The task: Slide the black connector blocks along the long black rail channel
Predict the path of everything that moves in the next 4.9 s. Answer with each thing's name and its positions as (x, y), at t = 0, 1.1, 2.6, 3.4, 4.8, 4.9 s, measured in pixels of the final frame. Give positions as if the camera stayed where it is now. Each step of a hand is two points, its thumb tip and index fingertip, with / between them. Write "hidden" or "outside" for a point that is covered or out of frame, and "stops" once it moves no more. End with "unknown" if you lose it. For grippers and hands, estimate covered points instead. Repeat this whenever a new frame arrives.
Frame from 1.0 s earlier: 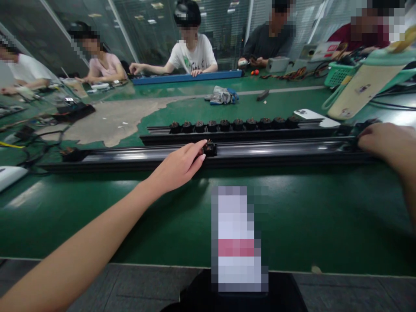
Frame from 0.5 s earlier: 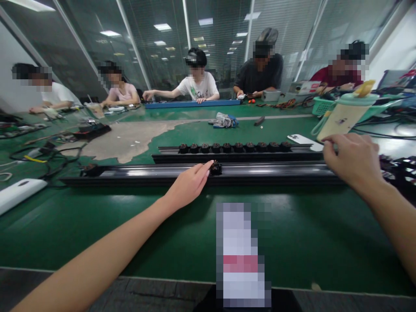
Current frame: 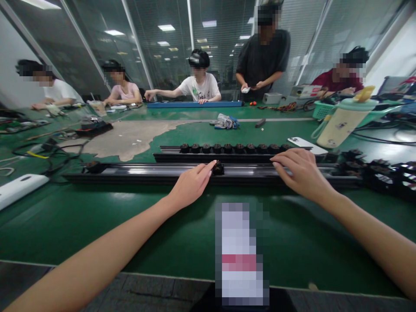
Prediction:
black connector block: (218, 168) (222, 168) (230, 167) (232, 168) stops
left hand: (209, 174)/(215, 162) (212, 176)/(217, 163) (216, 181)/(227, 169) (217, 182)/(228, 170) stops
right hand: (276, 167)/(271, 162) (264, 176)/(257, 169) (251, 187)/(241, 173) (250, 184)/(240, 173) stops

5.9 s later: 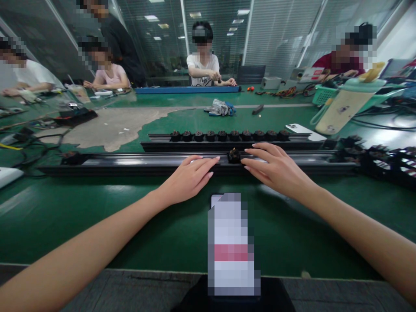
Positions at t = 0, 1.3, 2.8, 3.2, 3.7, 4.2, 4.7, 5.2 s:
black connector block: (234, 156) (242, 156) (246, 156) (248, 157) (251, 156) (253, 156) stops
right hand: (251, 169)/(243, 164) (255, 167)/(251, 166) (250, 173)/(239, 160) (248, 172)/(240, 160) (253, 170)/(243, 161) (254, 169)/(244, 162) stops

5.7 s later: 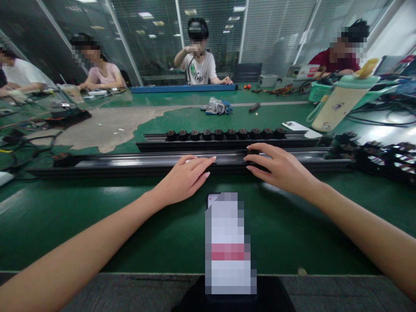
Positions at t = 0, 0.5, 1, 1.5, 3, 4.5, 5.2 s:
black connector block: (253, 155) (255, 155) (257, 155) (258, 154) (262, 154) (269, 154) (272, 155)
right hand: (251, 167)/(246, 160) (251, 167)/(247, 161) (252, 167)/(250, 161) (253, 165)/(249, 161) (256, 162)/(252, 161) (258, 159)/(259, 161) (261, 157)/(263, 160)

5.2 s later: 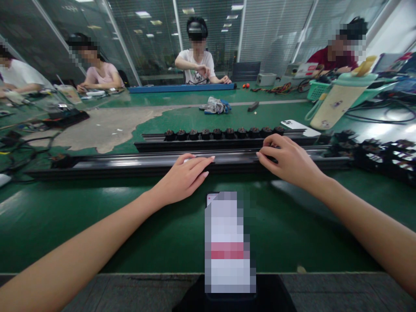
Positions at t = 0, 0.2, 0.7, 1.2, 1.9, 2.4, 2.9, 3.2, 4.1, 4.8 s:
black connector block: (270, 153) (272, 153) (274, 154) (276, 153) (279, 152) (282, 152) (285, 151) (286, 151) (291, 149) (292, 149)
right hand: (260, 156)/(262, 159) (261, 155)/(263, 158) (264, 152)/(265, 157) (266, 151)/(268, 157) (267, 150)/(271, 157) (271, 149)/(273, 156) (274, 149)/(276, 155) (273, 148)/(276, 154) (276, 151)/(287, 149) (278, 150)/(286, 149)

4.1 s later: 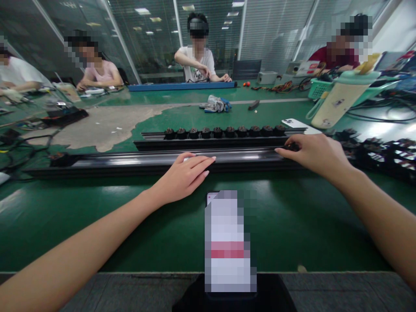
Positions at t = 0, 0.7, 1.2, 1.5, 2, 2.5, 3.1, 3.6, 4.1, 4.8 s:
black connector block: (292, 148) (293, 147) (294, 147) (294, 147) (295, 148) (296, 147) (299, 147) (301, 147) stops
right hand: (276, 150)/(287, 148) (279, 149)/(287, 148) (279, 149)/(286, 148) (279, 149)/(287, 148) (281, 150)/(287, 147) (284, 150)/(288, 147) (286, 150)/(291, 147) (288, 150)/(294, 147) stops

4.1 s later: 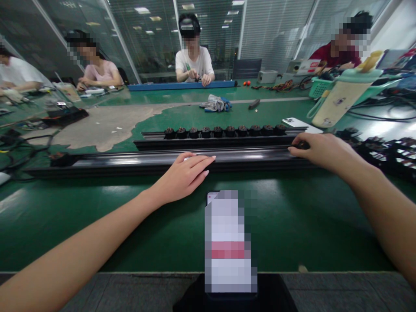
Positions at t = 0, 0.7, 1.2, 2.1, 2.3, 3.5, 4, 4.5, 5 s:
right hand: (288, 149)/(294, 146) (290, 149)/(295, 146) (293, 149)/(297, 146) (294, 150)/(300, 144) (294, 149)/(304, 146) (290, 152)/(298, 151) (287, 151)/(294, 152) stops

